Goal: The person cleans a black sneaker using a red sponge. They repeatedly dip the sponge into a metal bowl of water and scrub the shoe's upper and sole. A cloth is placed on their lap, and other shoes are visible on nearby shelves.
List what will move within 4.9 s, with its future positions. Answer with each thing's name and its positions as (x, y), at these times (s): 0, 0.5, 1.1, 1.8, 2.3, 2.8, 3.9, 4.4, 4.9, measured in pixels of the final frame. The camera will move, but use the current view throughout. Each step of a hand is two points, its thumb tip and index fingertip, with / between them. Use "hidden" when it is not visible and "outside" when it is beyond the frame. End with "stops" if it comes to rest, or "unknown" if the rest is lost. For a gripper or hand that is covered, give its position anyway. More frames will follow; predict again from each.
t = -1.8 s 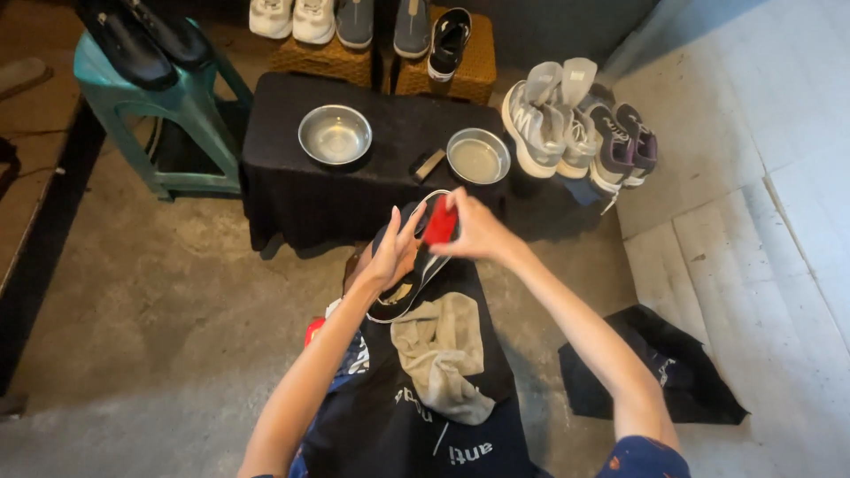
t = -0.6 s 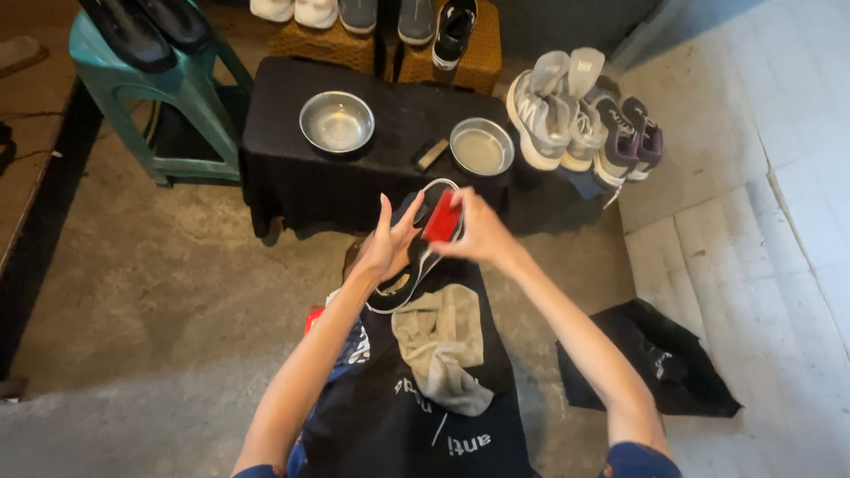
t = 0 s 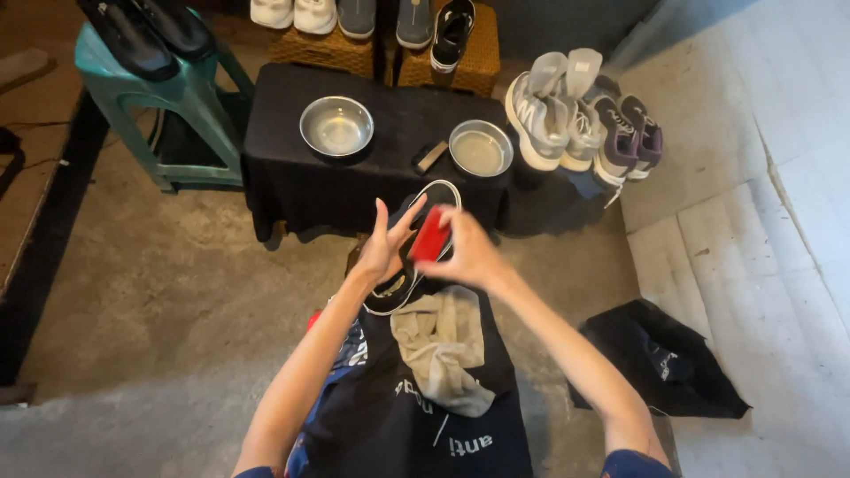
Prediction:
red scrubbing sponge: (430, 235) (415, 253) (421, 251) (427, 233) (416, 275) (443, 231) (446, 208) (450, 203) (454, 215)
left hand: (373, 189)/(424, 186) (383, 199)/(427, 197) (434, 221)/(434, 224) (392, 211)/(415, 205) (387, 208)/(424, 205) (391, 211)/(423, 206) (420, 254)/(421, 195) (413, 254)/(418, 189) (408, 251)/(414, 188)
right hand: (417, 271)/(442, 225) (403, 292)/(429, 247) (409, 288)/(436, 241) (415, 267)/(442, 225) (414, 313)/(424, 272) (435, 263)/(453, 223) (441, 238)/(453, 192) (446, 230)/(456, 184) (448, 243)/(464, 198)

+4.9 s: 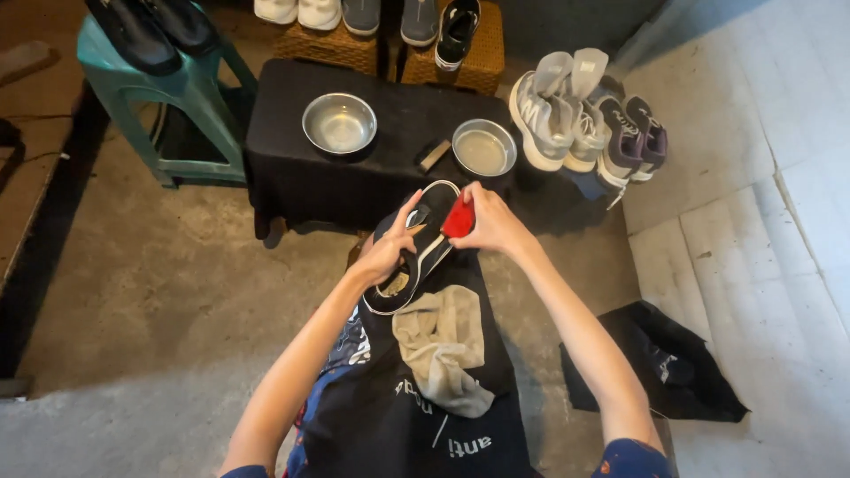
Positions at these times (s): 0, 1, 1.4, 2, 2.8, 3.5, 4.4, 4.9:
red scrubbing sponge: (458, 218) (476, 201) (452, 227) (432, 250) (443, 227) (440, 226) (426, 252) (451, 210)
left hand: (412, 253)/(418, 190) (408, 250)/(415, 194) (405, 248)/(412, 197) (407, 245)/(414, 187) (404, 235)/(411, 179) stops
right hand: (452, 246)/(468, 200) (467, 233)/(488, 188) (450, 263)/(459, 212) (424, 284)/(441, 241) (430, 262)/(454, 219) (432, 258)/(448, 217) (421, 287)/(434, 242) (441, 241)/(461, 202)

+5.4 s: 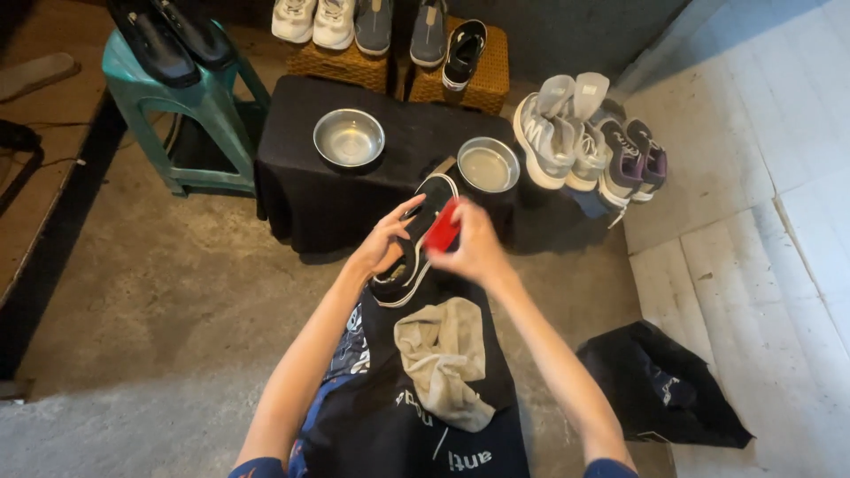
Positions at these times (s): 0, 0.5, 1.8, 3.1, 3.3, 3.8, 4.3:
red scrubbing sponge: (442, 227) (428, 238) (419, 233) (447, 191) (447, 205) (451, 204) (450, 196)
left hand: (406, 239)/(423, 196) (407, 239)/(423, 195) (398, 219)/(423, 191) (420, 232)/(413, 190) (417, 239)/(411, 188) stops
right hand: (429, 259)/(453, 220) (420, 275)/(437, 227) (410, 270)/(429, 219) (431, 205)/(451, 176) (433, 219)/(451, 196) (435, 216)/(452, 191) (431, 212)/(445, 182)

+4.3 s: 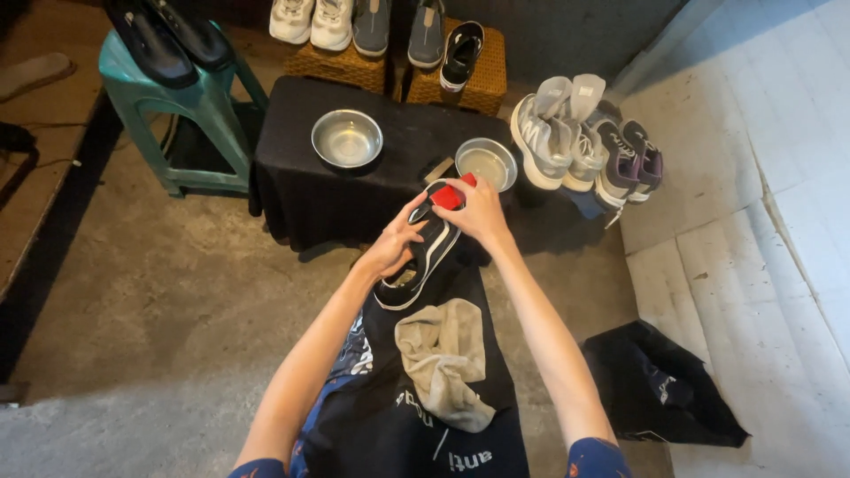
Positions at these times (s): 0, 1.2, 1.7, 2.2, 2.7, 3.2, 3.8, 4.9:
red scrubbing sponge: (450, 194) (462, 218) (463, 210) (470, 191) (456, 219) (454, 216) (453, 216) (453, 193)
right hand: (432, 211)/(446, 180) (443, 242)/(454, 208) (444, 233)/(454, 198) (460, 218)/(466, 165) (457, 250)/(444, 187) (464, 244)/(434, 182) (468, 250)/(433, 176) (464, 230)/(440, 152)

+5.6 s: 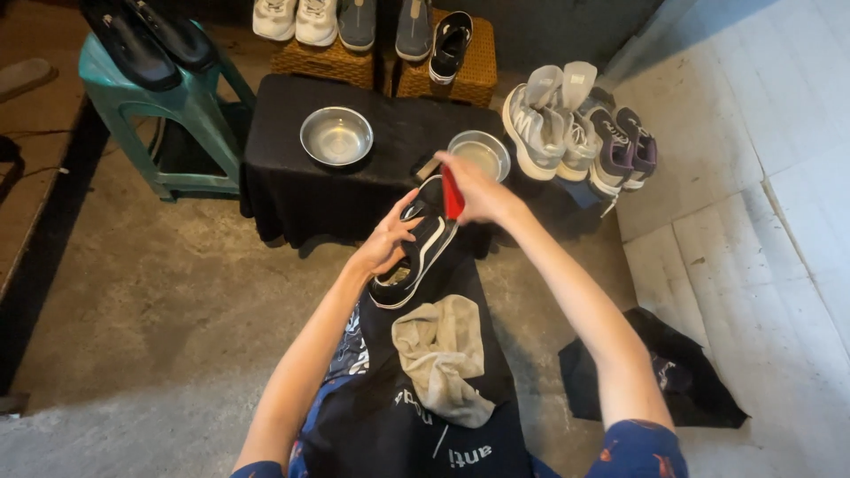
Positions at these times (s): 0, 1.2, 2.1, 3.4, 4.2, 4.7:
red scrubbing sponge: (453, 194) (459, 197) (452, 225) (452, 208) (448, 200) (449, 201)
left hand: (414, 241)/(415, 188) (418, 245)/(425, 191) (411, 241)/(418, 192) (418, 249)/(430, 200) stops
right hand: (458, 227)/(436, 150) (464, 232)/(451, 161) (456, 261)/(452, 207) (469, 235)/(448, 191) (460, 228)/(443, 182) (459, 231)/(446, 184)

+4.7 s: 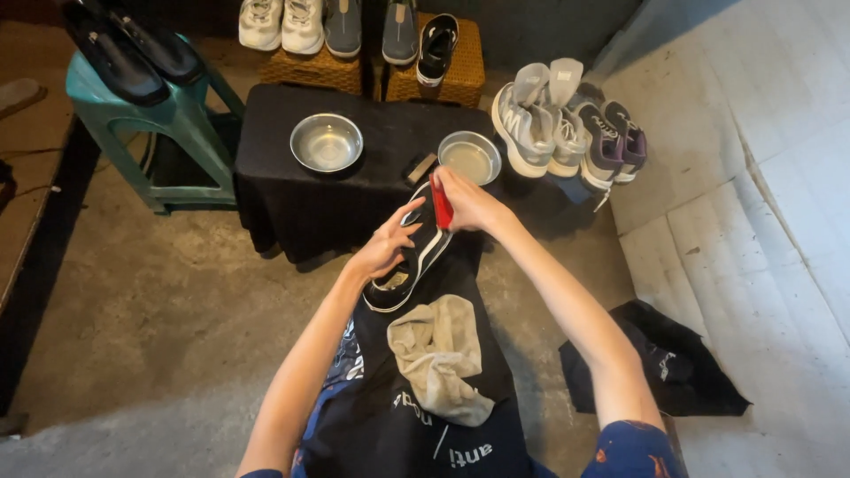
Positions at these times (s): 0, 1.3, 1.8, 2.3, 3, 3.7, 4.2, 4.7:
red scrubbing sponge: (441, 203) (447, 229) (451, 220) (440, 210) (486, 157) (461, 148) (464, 141) (466, 133)
left hand: (411, 248)/(420, 199) (408, 246)/(415, 195) (408, 242)/(416, 190) (411, 247)/(416, 195) (413, 256)/(430, 205) (408, 246)/(397, 217) (418, 266)/(414, 244) (412, 224)/(411, 243)
right hand: (452, 232)/(437, 186) (464, 259)/(441, 212) (457, 257)/(452, 201) (429, 243)/(444, 184) (467, 162)/(503, 139) (446, 158)/(477, 133) (446, 149)/(480, 126) (452, 141)/(488, 112)

